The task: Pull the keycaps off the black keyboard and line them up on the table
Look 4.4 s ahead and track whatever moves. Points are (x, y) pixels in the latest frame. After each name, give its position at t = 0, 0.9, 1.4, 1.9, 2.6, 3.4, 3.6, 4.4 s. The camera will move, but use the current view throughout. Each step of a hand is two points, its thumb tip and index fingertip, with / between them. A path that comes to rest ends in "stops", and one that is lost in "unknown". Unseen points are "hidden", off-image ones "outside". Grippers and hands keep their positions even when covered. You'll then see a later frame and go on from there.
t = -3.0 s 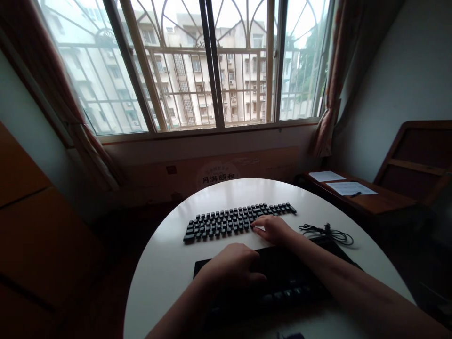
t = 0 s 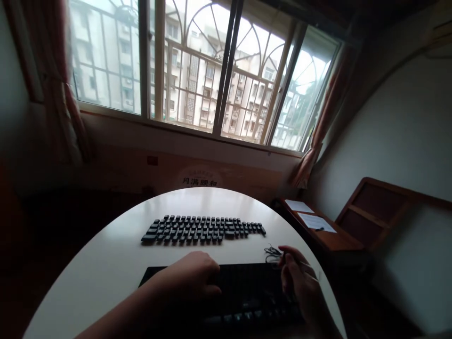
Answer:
wire keycap puller: (298, 265) (292, 272) (288, 276) (274, 289) (268, 287) (270, 289) (272, 285) (266, 305)
wide black keycap: hidden hidden hidden hidden hidden hidden (255, 288) (240, 277)
left hand: (215, 294)/(209, 288) (219, 287)/(215, 287) (221, 288)/(213, 286) (222, 289)/(212, 285) (221, 290)/(211, 285) (221, 290)/(211, 285) (221, 289)/(211, 286) (239, 291)/(233, 286)

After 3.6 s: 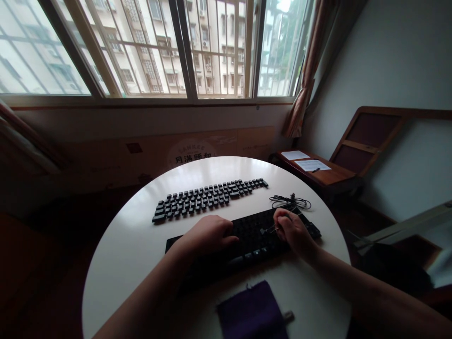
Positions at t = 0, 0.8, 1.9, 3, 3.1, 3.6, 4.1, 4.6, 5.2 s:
wire keycap puller: (278, 225) (276, 241) (243, 194) hidden hidden hidden hidden hidden hidden
wide black keycap: (264, 232) (248, 228) (234, 209) (225, 197) (226, 196) (235, 195) (233, 199) stops
left hand: (234, 240)/(225, 240) (250, 238)/(244, 235) (233, 216)/(227, 221) (222, 207)/(223, 209) (222, 207)/(223, 208) (227, 219)/(219, 230) (234, 237)/(227, 242) stops
right hand: (277, 220)/(278, 225) (270, 241)/(268, 247) (240, 191)/(231, 194) (228, 204)/(228, 203) (227, 204)/(227, 203) (241, 199)/(237, 199) (240, 203)/(236, 201) stops

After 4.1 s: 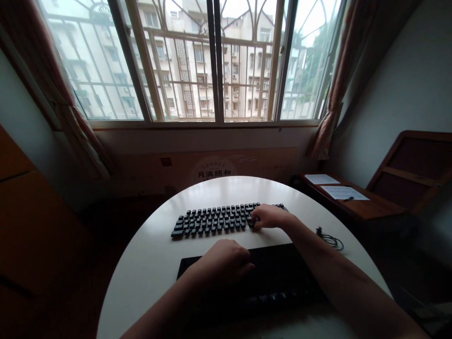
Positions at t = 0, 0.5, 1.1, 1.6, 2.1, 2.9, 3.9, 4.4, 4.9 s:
wire keycap puller: hidden hidden hidden hidden (297, 199) (323, 264) (321, 265) (319, 267) (329, 265)
right hand: (258, 228)/(254, 225) (256, 226)/(252, 223) (256, 226)/(252, 223) (253, 210)/(257, 213) (303, 173)/(278, 194) (318, 254)/(320, 267) (315, 255)/(316, 271) (311, 261)/(309, 270) (327, 253)/(323, 265)

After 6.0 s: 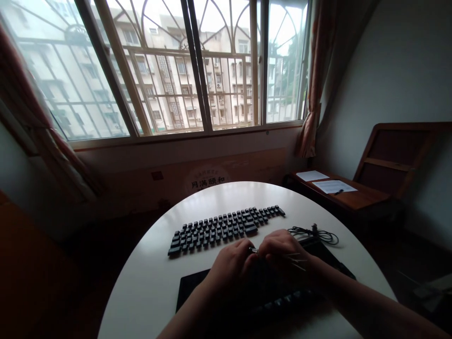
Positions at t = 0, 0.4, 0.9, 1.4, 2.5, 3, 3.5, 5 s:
wire keycap puller: (277, 256) (279, 251) (262, 248) (264, 246) (278, 230) (276, 229) (272, 228) (335, 246)
small black keycap: (251, 249) (248, 252) (250, 248) (253, 245) (271, 228) (269, 228) (263, 226) (261, 226)
left hand: (255, 255)/(252, 258) (253, 252)/(245, 262) (254, 253)/(257, 257) (257, 253)/(261, 255) (258, 264)/(247, 270) (257, 265)/(247, 272) (257, 267)/(248, 272) (262, 281)/(259, 281)
right hand: (269, 258)/(264, 263) (265, 249)/(266, 257) (260, 243)/(250, 246) (258, 252)/(251, 248) (275, 231)/(271, 229) (274, 230)/(269, 230) (269, 231)/(262, 228) (325, 243)/(319, 241)

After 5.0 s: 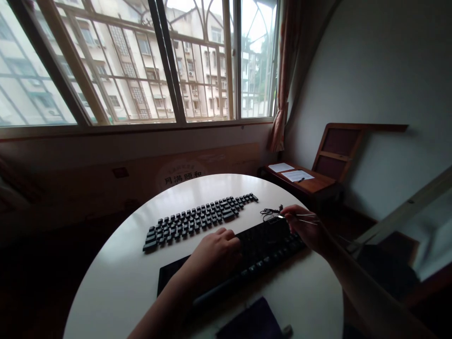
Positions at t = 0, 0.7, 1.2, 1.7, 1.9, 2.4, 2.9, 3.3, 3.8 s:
wire keycap puller: (293, 218) (299, 223) (296, 220) (294, 226) (299, 225) (317, 222) (289, 279) (286, 275) (291, 252)
small black keycap: hidden hidden hidden hidden hidden (304, 225) (263, 260) (262, 258) (252, 246)
left hand: (238, 255)/(236, 256) (259, 267)/(256, 243) (258, 267)/(257, 244) (258, 265)/(257, 244) (257, 265)/(256, 244) (257, 265)/(257, 244) (261, 265)/(265, 249) (261, 260)/(260, 262) (249, 252)/(251, 253)
right hand: (286, 216)/(282, 216) (296, 220)/(296, 229) (289, 215)/(290, 225) (288, 224)/(289, 233) (292, 223)/(291, 232) (313, 217)/(307, 224) (285, 284)/(282, 288) (287, 281)/(277, 282) (294, 260)/(282, 256)

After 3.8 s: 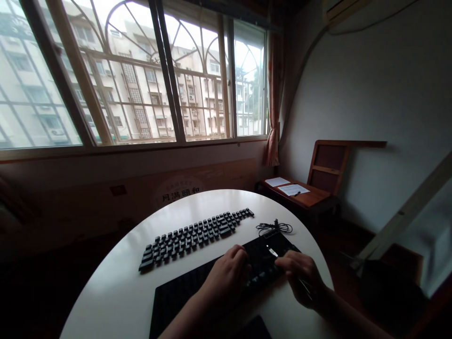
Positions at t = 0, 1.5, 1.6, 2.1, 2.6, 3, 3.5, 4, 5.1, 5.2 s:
wire keycap puller: (285, 265) (252, 201) (247, 214) (246, 224) (246, 224) (247, 224) (249, 212) (279, 232) (291, 233) (292, 232)
small black keycap: (249, 261) (240, 202) (239, 216) (239, 226) stops
left hand: (246, 267)/(248, 268) (241, 266)/(244, 271) (243, 270)/(245, 273) (242, 274)/(246, 274) (243, 274)/(247, 275) (242, 275)/(247, 274) (243, 273)/(247, 276) stops
right hand: (288, 272)/(278, 270) (241, 205)/(241, 202) (240, 216)/(239, 214) (242, 230)/(239, 227) (241, 229)/(238, 228) (241, 228)/(237, 226) (239, 208)/(236, 211) (270, 234)/(266, 234) (286, 230)/(289, 240) (285, 231)/(289, 241)

